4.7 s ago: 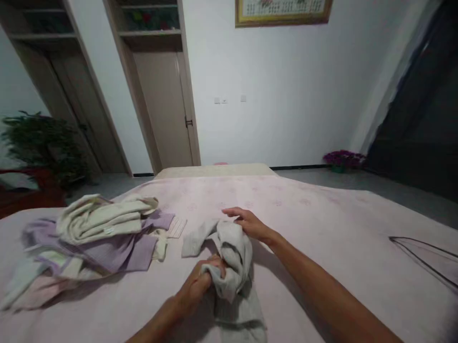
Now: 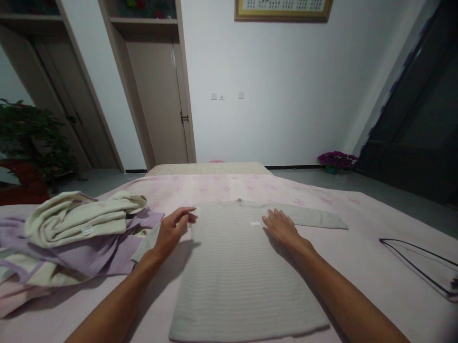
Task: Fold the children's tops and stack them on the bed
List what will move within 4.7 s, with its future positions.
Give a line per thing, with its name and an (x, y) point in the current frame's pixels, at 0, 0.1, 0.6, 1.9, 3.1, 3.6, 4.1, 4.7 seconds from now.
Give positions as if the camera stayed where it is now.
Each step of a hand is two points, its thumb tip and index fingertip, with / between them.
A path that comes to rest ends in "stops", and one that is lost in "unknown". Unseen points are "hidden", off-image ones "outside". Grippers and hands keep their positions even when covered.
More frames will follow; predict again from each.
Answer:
pile of cream and lilac tops: (82, 236) (82, 236) (71, 238) (53, 239) stops
left hand: (188, 214)/(194, 210) (171, 210)/(176, 205) (149, 228)/(154, 223) (139, 207)/(138, 206) unknown
right hand: (265, 222)/(268, 213) (255, 229)/(257, 218) (247, 240)/(251, 226) (248, 240)/(251, 226) (244, 212)/(248, 204) (236, 235)/(241, 222) (264, 249)/(263, 233) (253, 274)/(248, 250)

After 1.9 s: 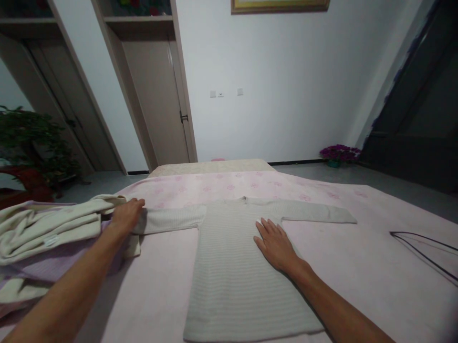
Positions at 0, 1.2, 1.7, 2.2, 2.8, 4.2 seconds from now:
right hand: (256, 238)/(258, 224) (250, 210)/(253, 201) (244, 233)/(247, 220) (273, 246)/(271, 230) (263, 273)/(257, 249) (267, 269)/(260, 248)

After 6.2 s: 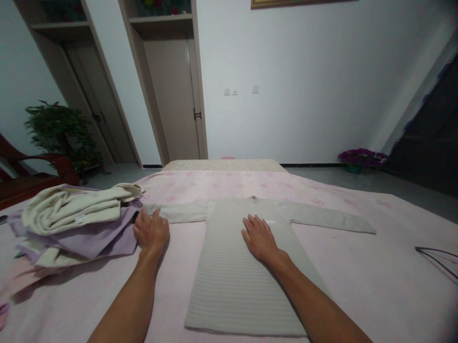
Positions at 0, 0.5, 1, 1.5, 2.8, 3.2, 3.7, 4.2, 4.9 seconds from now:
pile of cream and lilac tops: (80, 225) (80, 225) (80, 225) (80, 225) (81, 223) (72, 222) (134, 210) stops
left hand: (163, 217)/(160, 211) (207, 215)/(206, 207) unknown
right hand: (244, 231)/(245, 220) (244, 231)/(244, 220) (244, 231)/(244, 220) (244, 231)/(244, 220) (244, 231)/(244, 220) (245, 231)/(244, 221) (244, 231)/(244, 220) (244, 231)/(244, 220) (270, 206)/(271, 202)

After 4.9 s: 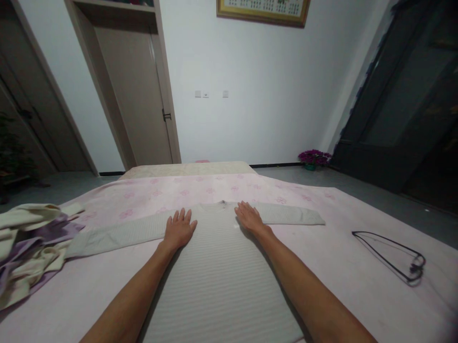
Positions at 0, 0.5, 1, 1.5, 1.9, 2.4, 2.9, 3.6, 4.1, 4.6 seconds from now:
right hand: (237, 210)/(239, 205) (279, 213)/(281, 206) (278, 211)/(279, 206) (219, 213)/(221, 204) (225, 205)/(227, 199) (233, 210)/(240, 201) (222, 250)/(228, 231) unknown

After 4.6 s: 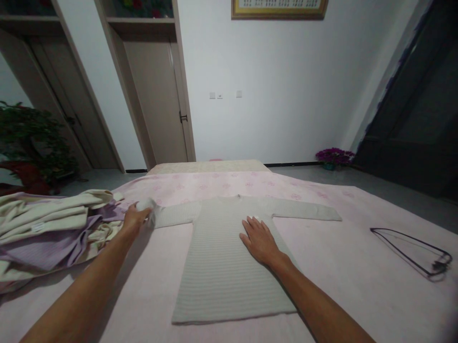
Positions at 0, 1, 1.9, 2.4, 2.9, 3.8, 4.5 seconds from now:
light grey ribbed long-sleeved top: (235, 252) (233, 250) (248, 251) (249, 252) (245, 247) stops
left hand: (153, 206)/(144, 201) (184, 279)/(179, 280) (221, 254)/(222, 267) (219, 225)/(222, 222) (217, 204)/(217, 206) (212, 203)/(211, 204) (211, 203)/(213, 203)

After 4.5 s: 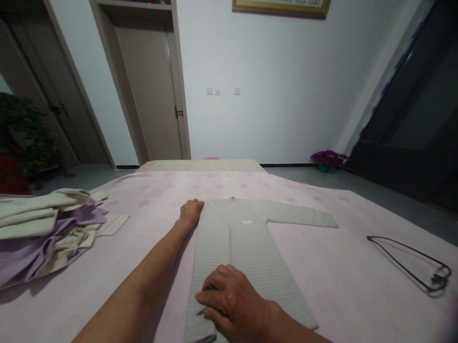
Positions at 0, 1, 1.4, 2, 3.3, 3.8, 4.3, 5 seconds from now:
left hand: (202, 205)/(205, 206) (203, 220)/(205, 211) (204, 229)/(206, 219) (204, 230)/(207, 220) (239, 320)/(244, 279) (233, 248)/(235, 241) unknown
right hand: (203, 317)/(201, 306) (214, 311)/(201, 306) (217, 338)/(205, 340) (230, 340)/(225, 339) (311, 219)/(312, 213) unknown

